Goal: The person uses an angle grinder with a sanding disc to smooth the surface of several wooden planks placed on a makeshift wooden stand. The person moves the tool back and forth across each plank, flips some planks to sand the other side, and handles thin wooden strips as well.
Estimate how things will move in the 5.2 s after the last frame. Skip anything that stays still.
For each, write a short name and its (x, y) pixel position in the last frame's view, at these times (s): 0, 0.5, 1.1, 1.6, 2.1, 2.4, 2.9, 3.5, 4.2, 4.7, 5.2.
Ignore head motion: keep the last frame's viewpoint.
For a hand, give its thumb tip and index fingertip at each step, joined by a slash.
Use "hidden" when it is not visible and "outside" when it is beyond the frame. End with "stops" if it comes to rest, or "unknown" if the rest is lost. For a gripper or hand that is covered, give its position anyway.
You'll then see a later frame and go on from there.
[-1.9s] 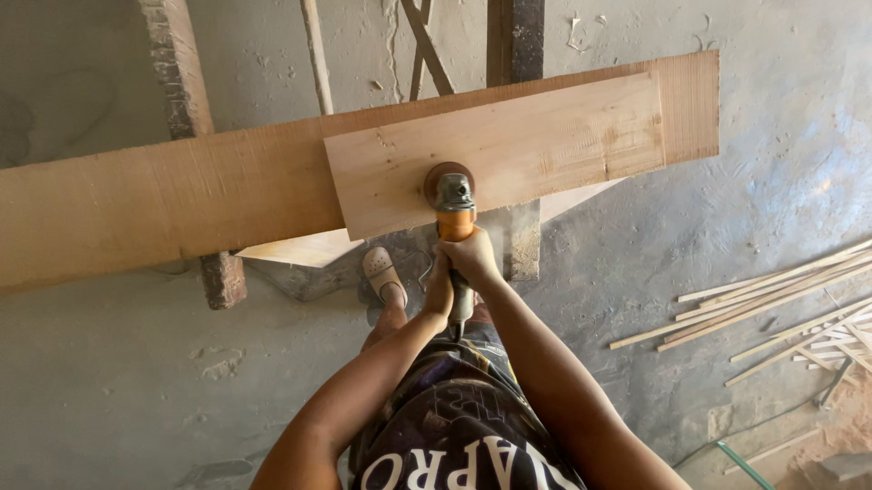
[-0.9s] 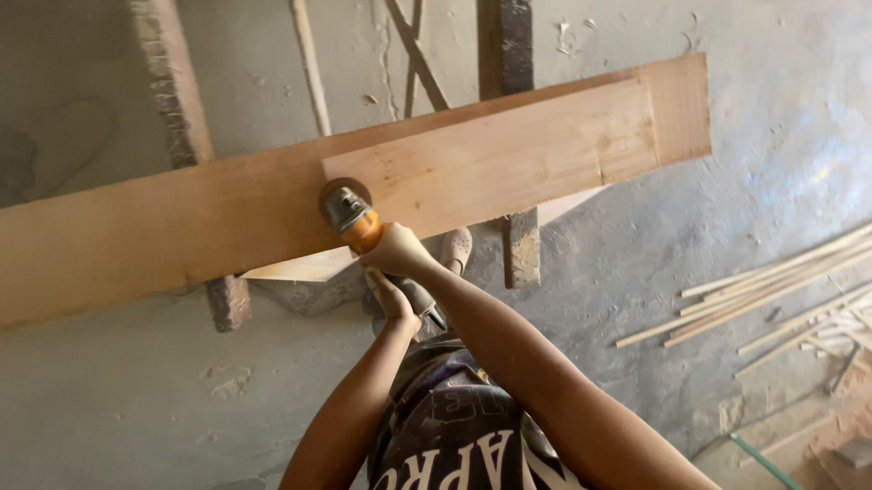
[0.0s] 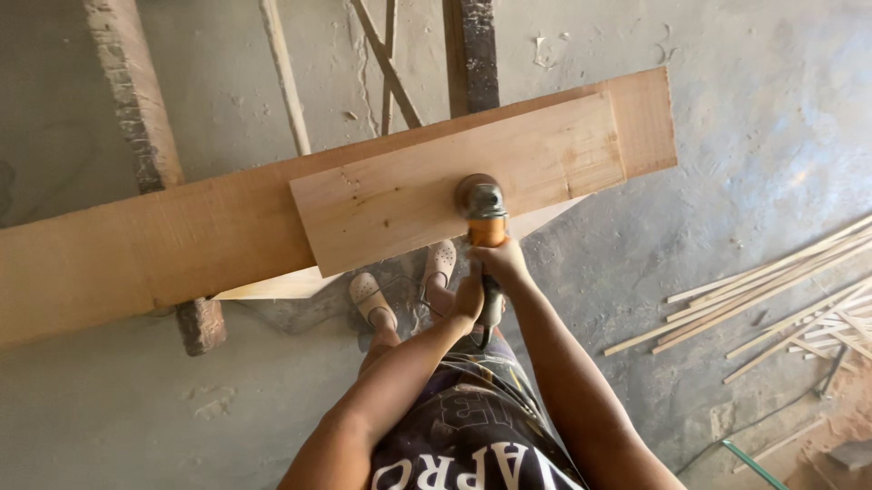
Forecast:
orange and black angle grinder: (488, 237) (569, 262) (496, 253) (452, 247) (600, 215) (588, 215) (533, 213) (452, 218) (574, 205) (578, 197) (497, 199)
left hand: (474, 254)/(496, 270) (385, 239)/(400, 251) (444, 282)/(452, 292) (442, 275)/(460, 272) (579, 233)/(600, 255) (576, 230)/(597, 256) (516, 232)/(545, 256) (448, 247)/(469, 251) (556, 225)/(580, 248) (562, 211)/(585, 243) (481, 223)/(508, 235)
right hand: (472, 252)/(478, 246) (545, 273)/(550, 262) (481, 272)/(489, 259) (459, 267)/(466, 251) (586, 228)/(589, 223) (575, 228)/(580, 225) (518, 228)/(524, 224) (453, 239)/(459, 226) (558, 220)/(563, 215) (561, 211)/(566, 208) (488, 214)/(494, 206)

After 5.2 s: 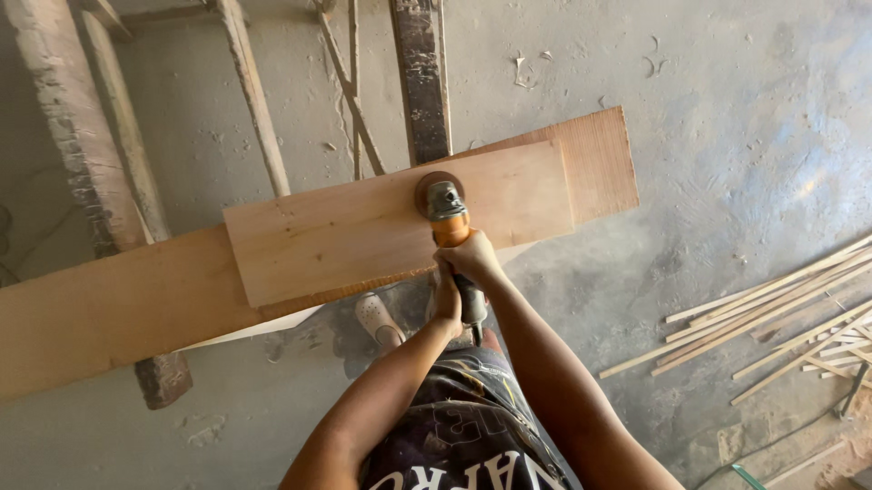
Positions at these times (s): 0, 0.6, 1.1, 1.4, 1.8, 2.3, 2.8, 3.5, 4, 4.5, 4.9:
orange and black angle grinder: (452, 235) (450, 242) (527, 231) (550, 227) (550, 192) (532, 201) (536, 220) (487, 237) (421, 252) (526, 229) (506, 249)
left hand: (438, 260)/(470, 269) (438, 271)/(461, 271) (513, 251)/(542, 271) (536, 239)/(564, 269) (533, 209)/(562, 240) (516, 224)/(534, 239) (522, 238)/(552, 266) (470, 264)/(497, 269) (420, 280)/(441, 275) (508, 244)/(533, 272) (493, 271)/(522, 290)
right hand: (438, 256)/(447, 245) (440, 262)/(451, 250) (513, 249)/(521, 241) (534, 239)/(540, 234) (533, 206)/(538, 202) (521, 219)/(527, 212) (524, 234)/(530, 229) (480, 256)/(486, 244) (429, 276)/(437, 262) (509, 243)/(515, 239) (498, 246)/(495, 258)

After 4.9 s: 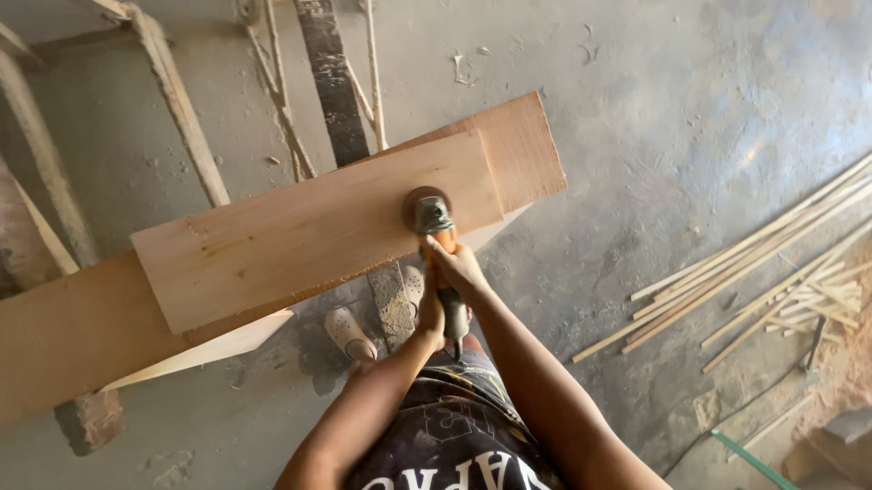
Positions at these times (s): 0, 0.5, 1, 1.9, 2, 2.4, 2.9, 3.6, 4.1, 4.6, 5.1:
orange and black angle grinder: (441, 245) (482, 259) (485, 259) (367, 287) (345, 290) (294, 308) (424, 271) (422, 263) (258, 305) (386, 283) (538, 299)
left hand: (430, 268)/(463, 285) (472, 270)/(495, 278) (476, 269)/(496, 284) (355, 299)/(385, 301) (332, 304)/(364, 297) (280, 324)/(305, 307) (412, 283)/(433, 284) (413, 276)/(442, 282) (247, 322)/(284, 307) (370, 293)/(393, 290) (466, 310)/(455, 307)
right hand: (430, 242)/(432, 255) (484, 242)/(475, 261) (489, 245)/(476, 265) (358, 273)/(367, 288) (333, 279)/(344, 296) (265, 304)/(297, 318) (415, 260)/(417, 274) (418, 250)/(419, 269) (232, 304)/(270, 319) (378, 271)/(381, 285) (524, 298)/(523, 285)

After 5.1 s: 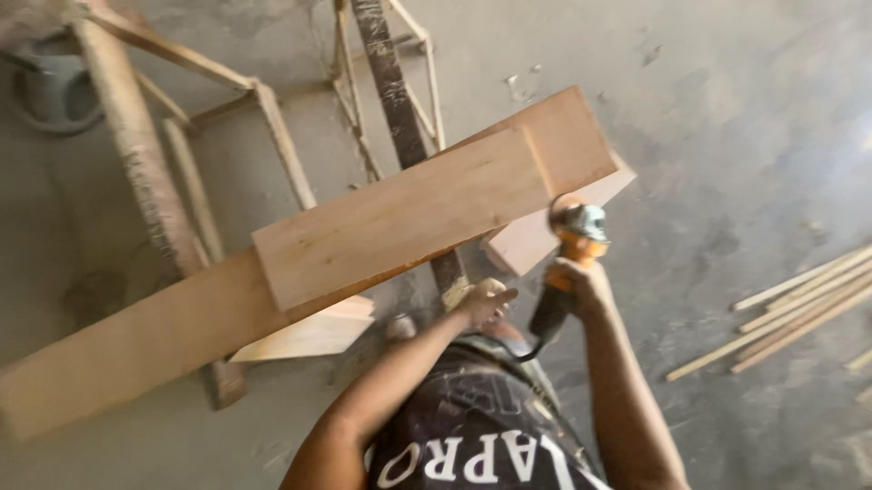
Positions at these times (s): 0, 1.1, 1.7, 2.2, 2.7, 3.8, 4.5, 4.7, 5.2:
orange and black angle grinder: (572, 261) (517, 332) (511, 324) (502, 308) (517, 301) (317, 272) (295, 275) (316, 268) (394, 218)
short pale wooden board: (402, 219) (360, 249) (387, 238) (389, 223) (392, 208) (362, 205) (366, 207) (364, 207) (372, 211)
left hand: (507, 284)/(502, 288) (359, 312)/(353, 249) (359, 275)/(325, 231) unknown
right hand: (556, 261)/(558, 251) (495, 337)/(510, 324) (485, 331)/(506, 320) (482, 322)/(497, 303) (495, 315)/(510, 293) (297, 290)/(322, 281) (276, 291)/(301, 283) (296, 283)/(321, 277) (374, 230)/(393, 228)

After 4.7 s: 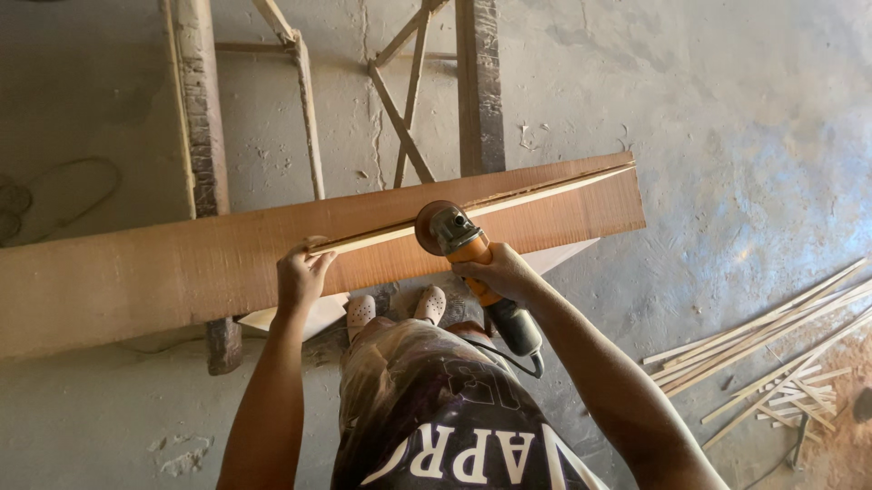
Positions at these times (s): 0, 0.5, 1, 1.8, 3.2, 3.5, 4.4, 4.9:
orange and black angle grinder: (473, 260) (550, 236) (630, 221) (577, 218) (390, 251) (471, 233) (660, 209) (649, 297)
short pale wooden board: (470, 210) (475, 213) (468, 214) (461, 205) (457, 197) (466, 194) (473, 205) (480, 221)
left hand: (331, 249)/(327, 242) (333, 250)/(327, 242) (326, 257)/(320, 248) (303, 243)/(296, 232) (318, 234)/(313, 225) (321, 235)/(314, 224) (317, 251)/(307, 239) (415, 240)/(400, 224)
right hand: (456, 270)/(465, 269) (533, 242)/(537, 243) (618, 214)/(616, 219) (562, 209)/(563, 214) (368, 259)/(381, 257) (453, 240)/(463, 240) (656, 190)/(649, 199) (648, 281)/(638, 283)

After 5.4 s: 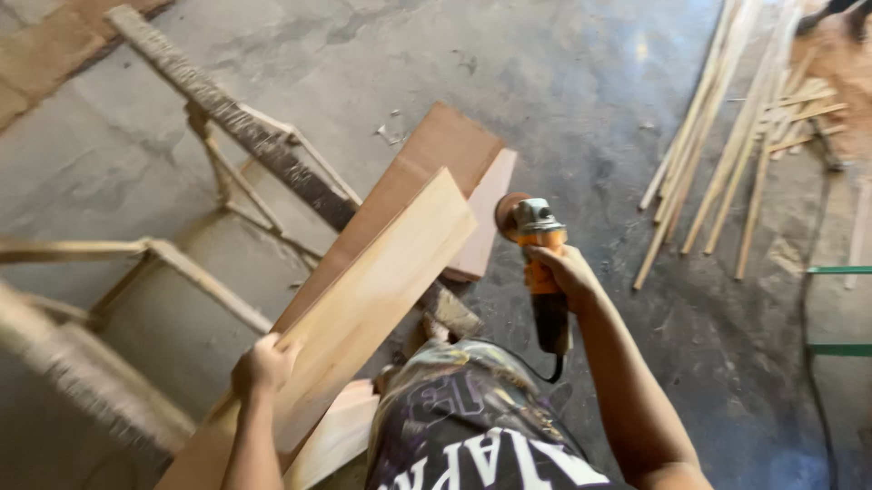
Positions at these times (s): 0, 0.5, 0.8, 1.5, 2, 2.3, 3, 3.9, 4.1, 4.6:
orange and black angle grinder: (544, 257) (515, 278) (509, 268) (535, 272) (412, 315) (344, 367) (379, 307) (462, 183) (463, 171) (396, 254)
short pale wooden board: (361, 306) (358, 311) (369, 297) (387, 287) (354, 287) (336, 301) (338, 303) (350, 307) (352, 305) (337, 315)
left hand: (305, 335)/(281, 332) (354, 366)/(313, 328) (370, 369)/(345, 318) (343, 370)/(346, 341) (286, 407)/(272, 400) (267, 427)/(251, 430) (268, 427)/(260, 425) (275, 443)/(264, 440) (276, 446)/(262, 445) (263, 446)/(255, 444)
right hand: (533, 245)/(530, 251) (502, 270)/(502, 276) (494, 264)/(494, 270) (520, 273)/(517, 269) (398, 329)/(406, 323) (335, 392)/(351, 375) (367, 325)/(382, 312) (444, 182)/(455, 188) (443, 168)/(453, 174) (378, 262)/(391, 260)

